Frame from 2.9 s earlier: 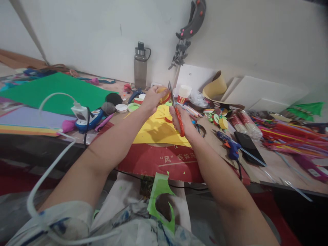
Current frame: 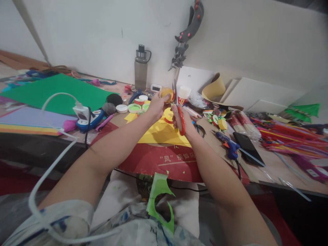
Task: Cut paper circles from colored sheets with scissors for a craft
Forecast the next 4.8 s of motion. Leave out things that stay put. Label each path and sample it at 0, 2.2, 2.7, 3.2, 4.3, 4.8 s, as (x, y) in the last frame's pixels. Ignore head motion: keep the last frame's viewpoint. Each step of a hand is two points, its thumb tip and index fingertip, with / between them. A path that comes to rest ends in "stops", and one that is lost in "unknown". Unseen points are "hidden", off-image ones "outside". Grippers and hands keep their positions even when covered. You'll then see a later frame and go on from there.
red-handled scissors: (179, 109) (183, 109) (192, 104) hidden hidden (181, 118)
red cap with small yellow paper: (167, 96) hidden (145, 109) (145, 109) hidden hidden
red cap with square yellow paper: (169, 118) (169, 118) (173, 119) (184, 98) (164, 86) (156, 82)
right hand: (171, 104)/(172, 112) (173, 100)/(175, 109) (183, 95)/(184, 106) unknown

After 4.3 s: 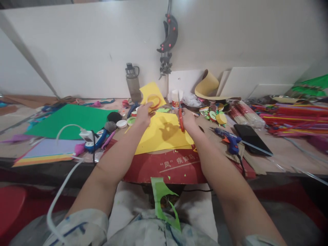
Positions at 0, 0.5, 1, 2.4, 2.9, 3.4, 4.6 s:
red-handled scissors: hidden (176, 123) (171, 124) (171, 124) (171, 124) (171, 124) (165, 112)
red cap with square yellow paper: (153, 98) (145, 96) (147, 98) (134, 93) (135, 93) (136, 92) (137, 91)
light green paper scrap: (162, 110) (162, 110) (162, 110) hidden (155, 108) (138, 164) (138, 164)
left hand: (155, 102)/(150, 103) (146, 100)/(142, 101) (148, 102)/(144, 104) (140, 97)/(136, 100) (140, 98)/(136, 101) (142, 96)/(137, 99) (144, 96)/(142, 95)

